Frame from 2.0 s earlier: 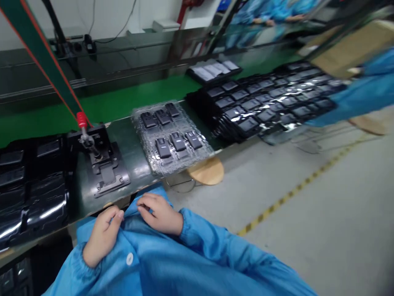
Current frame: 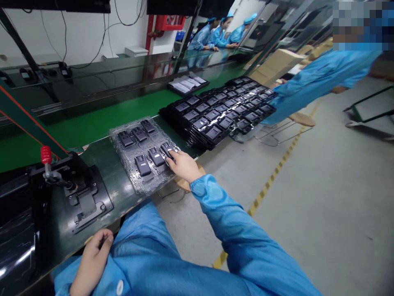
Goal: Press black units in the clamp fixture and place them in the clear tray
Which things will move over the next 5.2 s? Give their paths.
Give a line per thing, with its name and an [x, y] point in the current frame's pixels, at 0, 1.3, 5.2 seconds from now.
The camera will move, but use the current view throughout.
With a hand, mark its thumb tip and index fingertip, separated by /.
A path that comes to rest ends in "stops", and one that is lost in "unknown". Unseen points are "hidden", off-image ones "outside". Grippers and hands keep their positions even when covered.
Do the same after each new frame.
right hand: [168, 158]/[170, 151] [101, 233]/[100, 238] unknown

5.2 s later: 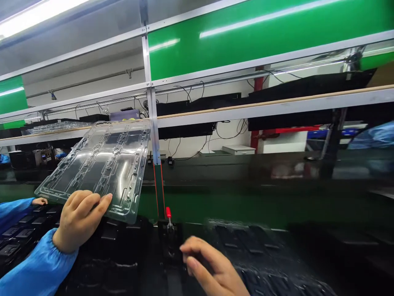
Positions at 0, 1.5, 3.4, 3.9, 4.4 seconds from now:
clear plastic tray: [98, 169] outside [130, 197] [105, 135] [120, 115]
clear plastic tray: [52, 126] [52, 126] [52, 126] [52, 126] [72, 119]
left hand: [100, 201]/[111, 198] outside [80, 192]/[79, 187] [81, 137]/[84, 136] [74, 128]/[73, 120]

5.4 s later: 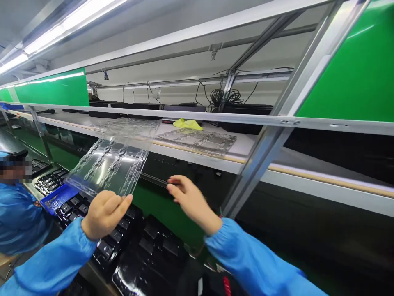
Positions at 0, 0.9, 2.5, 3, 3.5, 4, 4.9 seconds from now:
clear plastic tray: [110, 167] [160, 170] hidden [195, 248] [220, 267] outside outside
left hand: [123, 200]/[132, 196] [166, 194]/[174, 192] unknown
right hand: [170, 182]/[171, 178] [203, 171]/[191, 168] [272, 287]/[246, 273] [241, 290]/[211, 249] outside outside outside

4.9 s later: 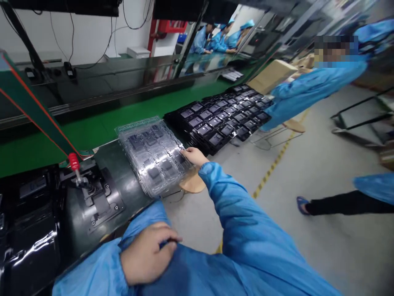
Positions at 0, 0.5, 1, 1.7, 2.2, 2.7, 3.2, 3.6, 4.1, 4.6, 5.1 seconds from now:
clear plastic tray: [154, 155] [151, 152] [149, 153] [156, 156] [150, 154] [144, 154] [152, 155] [151, 159] [154, 155] stops
left hand: [174, 244]/[184, 242] [140, 194]/[135, 186] [141, 174]/[137, 167] [146, 179]/[140, 168] [142, 173]/[135, 164] [141, 171]/[133, 162] [141, 173]/[133, 164] [136, 219]/[136, 214] [9, 251]/[13, 241] [27, 195]/[31, 181] [26, 196]/[34, 179]
right hand: [180, 151]/[184, 156] [178, 150]/[181, 154] [175, 148]/[177, 150] [177, 153]/[178, 157] [170, 147]/[173, 152] [170, 145]/[173, 150] [178, 148]/[178, 151] [181, 172]/[178, 169] [119, 239]/[118, 243] [124, 251]/[125, 256] [131, 247]/[131, 253]

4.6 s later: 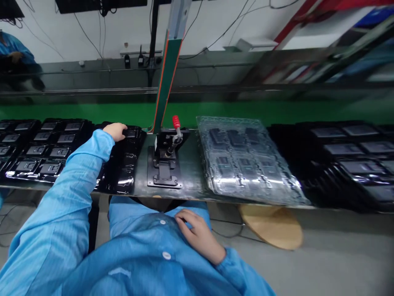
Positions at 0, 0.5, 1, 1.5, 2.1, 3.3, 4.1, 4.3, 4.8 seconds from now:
black rectangular unit: [129, 132] [130, 132] [129, 133] [129, 138] [161, 171] [168, 172] [184, 174] hidden hidden
red-handled clamp lever: [176, 122] [176, 122] [176, 122] [176, 122] [176, 122] [176, 122] [178, 148] [187, 165] [184, 164]
left hand: [124, 137]/[127, 130] [122, 137]/[128, 130] [121, 138]/[126, 129] [124, 145]/[125, 135] [158, 179]/[155, 169] [163, 182]/[161, 172] [190, 156]/[192, 145] [205, 166]/[206, 162] [197, 170]/[197, 165]
right hand: [177, 217]/[175, 222] [184, 220]/[181, 224] [182, 218]/[179, 223] [170, 202]/[166, 203] [163, 188]/[159, 173] [176, 173]/[173, 164] [185, 143]/[176, 154] unknown

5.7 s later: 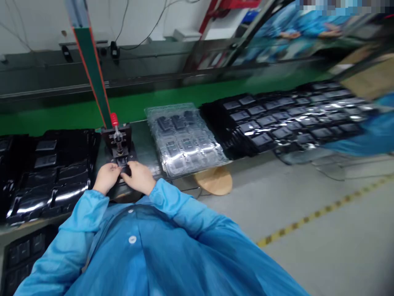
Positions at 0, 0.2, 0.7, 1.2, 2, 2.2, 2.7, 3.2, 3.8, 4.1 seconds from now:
black rectangular unit: [125, 169] [130, 171] [186, 137] [189, 110] [182, 113] stops
black rectangular unit: [46, 160] [46, 160] [46, 160] [46, 160] [46, 160] [46, 160] [46, 160] [44, 163] [35, 164] [49, 163]
left hand: [122, 167]/[121, 171] [127, 168]/[123, 173] [148, 191]/[145, 190] [132, 202]/[132, 198] [48, 163]/[51, 154] [48, 166]/[51, 153] [52, 164]/[53, 153] [50, 164]/[53, 159] [45, 161]/[43, 163] [58, 160]/[53, 163]
right hand: [122, 174]/[128, 168] [123, 175]/[129, 166] [179, 141]/[182, 134] [187, 115]/[191, 114] [182, 144]/[181, 142] [180, 160]/[179, 159] [167, 174]/[165, 174] [150, 187]/[149, 187] [143, 191]/[142, 193] [128, 192]/[126, 194]

